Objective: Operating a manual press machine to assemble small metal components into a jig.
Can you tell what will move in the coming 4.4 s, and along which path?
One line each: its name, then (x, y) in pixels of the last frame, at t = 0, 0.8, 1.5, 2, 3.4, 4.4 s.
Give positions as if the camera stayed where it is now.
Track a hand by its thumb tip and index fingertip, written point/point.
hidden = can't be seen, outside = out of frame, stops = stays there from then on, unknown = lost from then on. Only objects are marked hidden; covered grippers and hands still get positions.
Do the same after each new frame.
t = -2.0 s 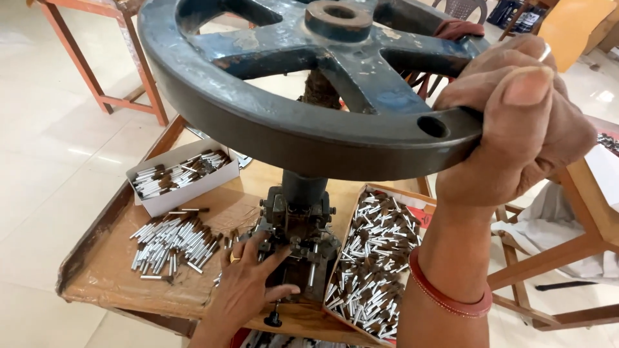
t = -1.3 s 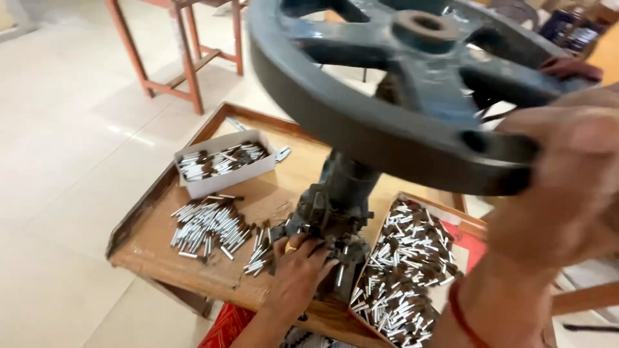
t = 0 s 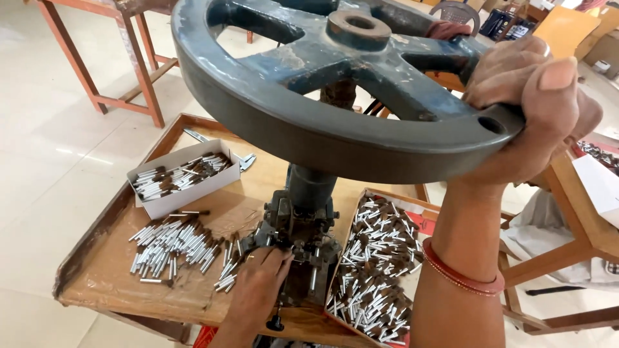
left hand: (289, 262)/(283, 252) (300, 280)/(292, 257) (338, 298)/(335, 283) (220, 276)/(217, 271) (298, 266)/(296, 251) (235, 261)/(232, 252)
right hand: (556, 83)/(491, 112) (456, 97)/(427, 152) (498, 78)/(460, 102) (515, 96)/(467, 115) (488, 102)/(439, 140) (526, 100)/(480, 116)

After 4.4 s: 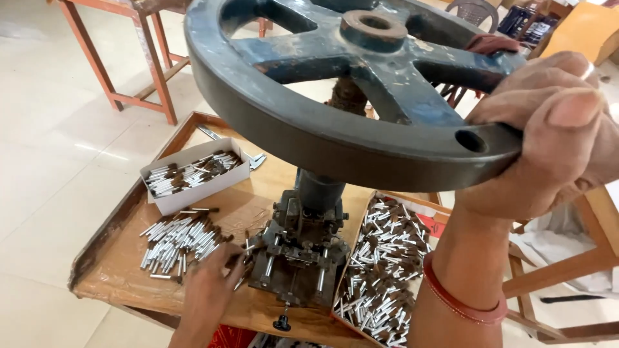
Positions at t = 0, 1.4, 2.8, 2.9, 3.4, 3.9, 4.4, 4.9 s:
blue cast-iron press flywheel: (366, 62) (363, 75) (366, 68) (362, 66) (363, 63) (352, 78) (369, 63) (371, 64)
left hand: (243, 261)/(240, 252) (308, 276)/(301, 268) (293, 270)/(290, 262) (298, 267)/(293, 259) (302, 289)/(298, 253) (308, 275)/(301, 256) (337, 300)/(338, 280) (234, 271)/(229, 262)
right hand: (544, 106)/(495, 122) (274, 91)/(320, 154) (556, 102)/(497, 130) (558, 100)/(496, 129) (563, 95)/(490, 129) (316, 109)/(342, 150) (493, 109)/(488, 108) (534, 109)/(494, 116)

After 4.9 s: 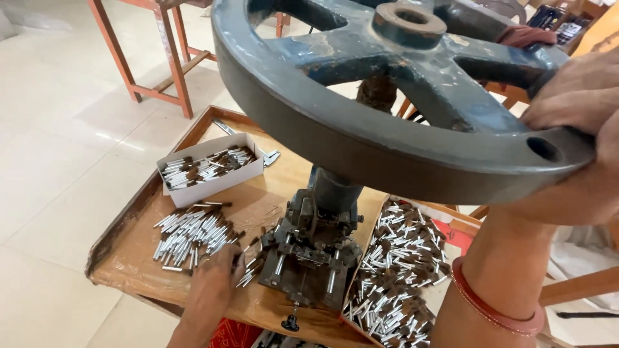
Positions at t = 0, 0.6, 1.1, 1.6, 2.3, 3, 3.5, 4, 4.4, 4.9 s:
blue cast-iron press flywheel: (401, 56) (394, 57) (406, 65) (389, 62) (399, 56) (399, 56) (408, 62) (403, 65) (390, 67) (386, 52)
left hand: (244, 263)/(239, 254) (320, 274)/(303, 247) (316, 282)/(311, 258) (335, 270)/(344, 265) (245, 258)/(240, 254) (321, 283)/(310, 243) (315, 275)/(312, 260) (363, 302)/(368, 290) (257, 251)/(251, 242) (251, 254)/(246, 246)
right hand: (585, 111)/(535, 116) outside/(545, 120) (513, 109)/(461, 160) outside/(551, 129) (607, 101)/(536, 113) outside/(543, 137) (331, 81)/(356, 151) (595, 123)/(524, 127) (567, 119)/(517, 127) (611, 109)/(531, 127)

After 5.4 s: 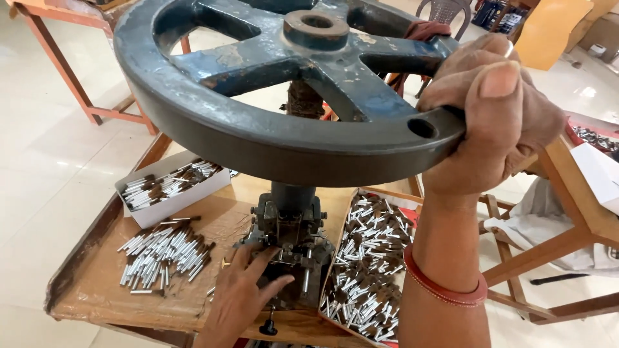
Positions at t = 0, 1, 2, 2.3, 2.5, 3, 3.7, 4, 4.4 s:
blue cast-iron press flywheel: (310, 60) (327, 71) (328, 58) (311, 62) (319, 63) (318, 58) (292, 70) (316, 51) (326, 54)
small brush with silver ferrule: hidden hidden hidden (252, 270) (278, 256) hidden hidden hidden hidden
left hand: (285, 273)/(274, 250) (285, 278)/(283, 262) (211, 293)/(208, 289) (239, 284)/(238, 273) (271, 270)/(268, 262) (289, 295)/(280, 254) (290, 277)/(280, 265) (331, 298)/(340, 288) (215, 298)/(209, 296)
right hand: (508, 78)/(442, 117) (332, 91)/(336, 151) (458, 94)/(434, 105) (496, 86)/(442, 105) (510, 86)/(458, 108) (521, 81)/(462, 98) (368, 113)/(357, 142) (482, 91)/(445, 97) (456, 88)/(447, 100)

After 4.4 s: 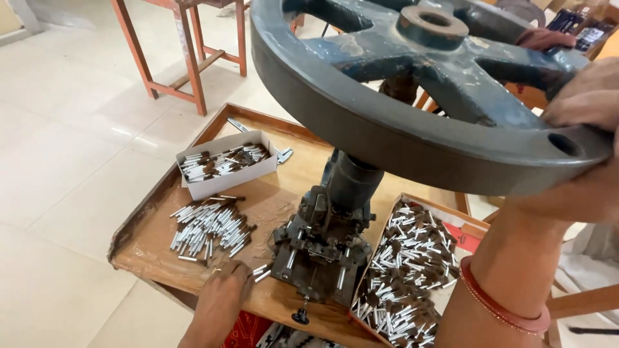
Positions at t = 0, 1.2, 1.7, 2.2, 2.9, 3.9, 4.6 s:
blue cast-iron press flywheel: (424, 58) (440, 67) (433, 64) (434, 57) (434, 65) (434, 77) (435, 67)
left hand: (253, 277)/(247, 274) (324, 282)/(322, 252) (330, 272)/(335, 258) (268, 256)/(262, 252) (331, 260)/(321, 251) (333, 269)/(329, 259) (324, 297)/(332, 290)
right hand: (572, 110)/(552, 121) outside/(540, 150) outside/(538, 148) outside/(560, 143) outside/(541, 147) (387, 102)/(396, 130) outside/(531, 149)

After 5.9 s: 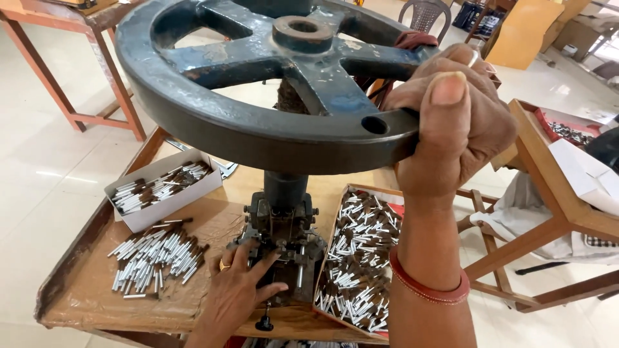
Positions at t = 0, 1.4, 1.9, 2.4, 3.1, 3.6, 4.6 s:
blue cast-iron press flywheel: (298, 60) hidden (344, 68) (329, 68) (286, 67) (284, 50) (293, 55)
bunch of small silver brushes: hidden (176, 271) (186, 269) (199, 279) stops
left hand: (284, 289)/(274, 251) (249, 271)/(244, 267) (189, 266)/(183, 260) (174, 278)/(170, 270) (182, 279)/(179, 262) (173, 281)/(168, 269) (278, 293)/(266, 256)

